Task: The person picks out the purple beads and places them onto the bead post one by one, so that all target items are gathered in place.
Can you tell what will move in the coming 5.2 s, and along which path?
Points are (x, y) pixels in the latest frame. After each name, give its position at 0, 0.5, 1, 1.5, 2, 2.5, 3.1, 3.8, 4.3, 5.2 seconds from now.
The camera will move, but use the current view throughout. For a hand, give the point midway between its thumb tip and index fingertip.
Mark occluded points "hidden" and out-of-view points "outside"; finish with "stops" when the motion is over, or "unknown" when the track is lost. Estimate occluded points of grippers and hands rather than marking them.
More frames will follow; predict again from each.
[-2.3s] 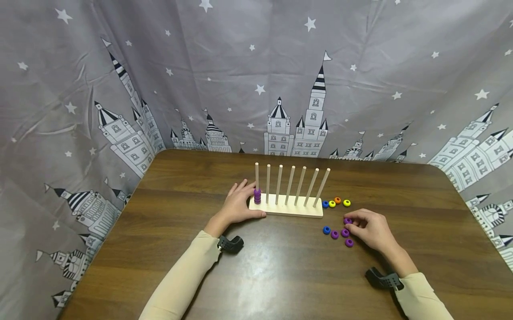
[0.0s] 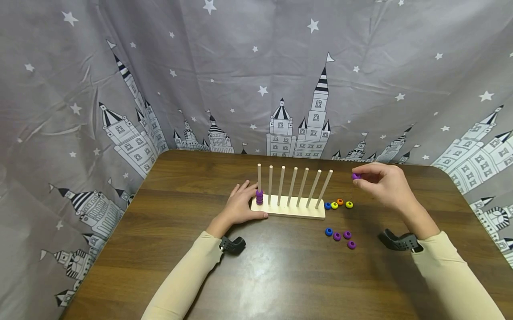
purple bead: (356, 177) (336, 157) (302, 155) (277, 155) (266, 157) (262, 159) (261, 163) (260, 166) (261, 187) (261, 187)
right hand: (343, 177) (323, 159) (291, 156) (268, 155) (256, 159) (253, 159) (250, 163) (249, 167) (251, 164) (289, 147)

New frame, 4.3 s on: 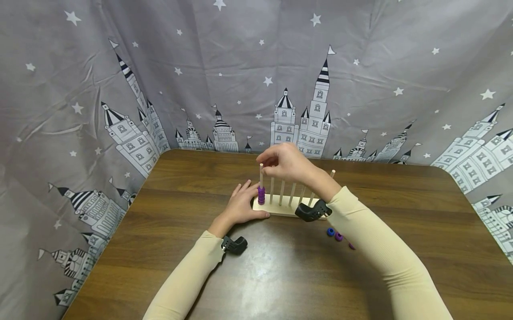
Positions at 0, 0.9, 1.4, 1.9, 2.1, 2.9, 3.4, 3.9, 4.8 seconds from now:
right hand: (251, 166) (289, 149) (329, 159) (344, 184) (343, 196) (342, 225) (341, 229) stops

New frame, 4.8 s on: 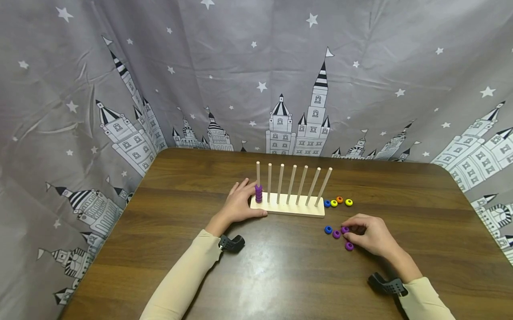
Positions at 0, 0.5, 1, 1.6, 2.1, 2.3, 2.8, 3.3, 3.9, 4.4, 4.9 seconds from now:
purple bead: (345, 229) (345, 227) (345, 226) (345, 224) (346, 224) (345, 222) (345, 211) (351, 186) (341, 162) (321, 152) (297, 146)
right hand: (334, 229) (333, 227) (334, 225) (334, 224) (334, 224) (334, 223) (333, 211) (338, 188) (328, 165) (308, 154) (285, 148)

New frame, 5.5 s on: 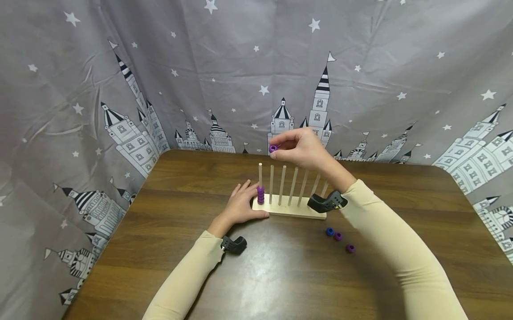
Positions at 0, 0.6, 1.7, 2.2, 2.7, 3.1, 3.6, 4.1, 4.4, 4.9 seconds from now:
purple bead: (273, 148) (261, 156) (261, 163) (261, 165) (261, 185) stops
right hand: (262, 151) (250, 159) (249, 165) (249, 167) (249, 166) (255, 157) (307, 150) (341, 178) (345, 192) (348, 209)

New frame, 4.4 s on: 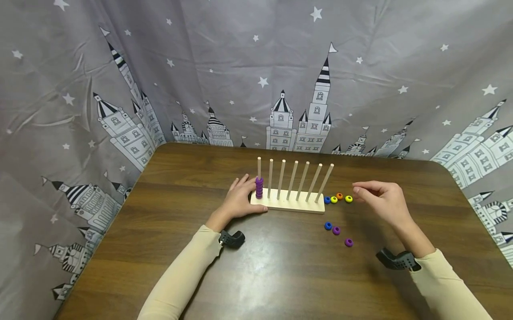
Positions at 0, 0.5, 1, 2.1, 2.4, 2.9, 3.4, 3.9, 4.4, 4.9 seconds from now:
purple bead: (349, 242) (349, 242) (349, 242) (348, 241) (349, 242) (351, 242) (351, 242) (351, 239) (352, 228) (357, 192)
right hand: (344, 188) (346, 204) (339, 230) (336, 243) (336, 242) (337, 243) (338, 242) (338, 239) (338, 228) (340, 194)

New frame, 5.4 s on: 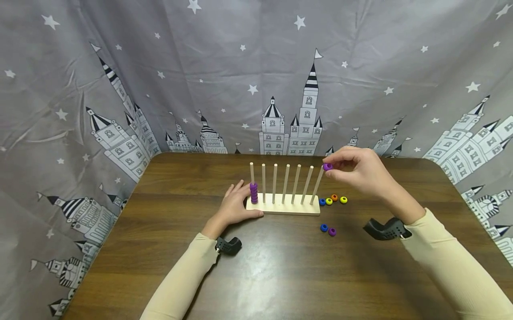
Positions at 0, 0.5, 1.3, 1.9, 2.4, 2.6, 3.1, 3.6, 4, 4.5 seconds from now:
purple bead: (327, 166) (312, 154) (282, 147) (263, 150) (255, 154) (252, 156) (251, 161) (251, 165) (253, 181) (253, 181)
right hand: (315, 169) (301, 157) (272, 149) (253, 153) (244, 156) (242, 158) (241, 163) (241, 166) (241, 166) (245, 159)

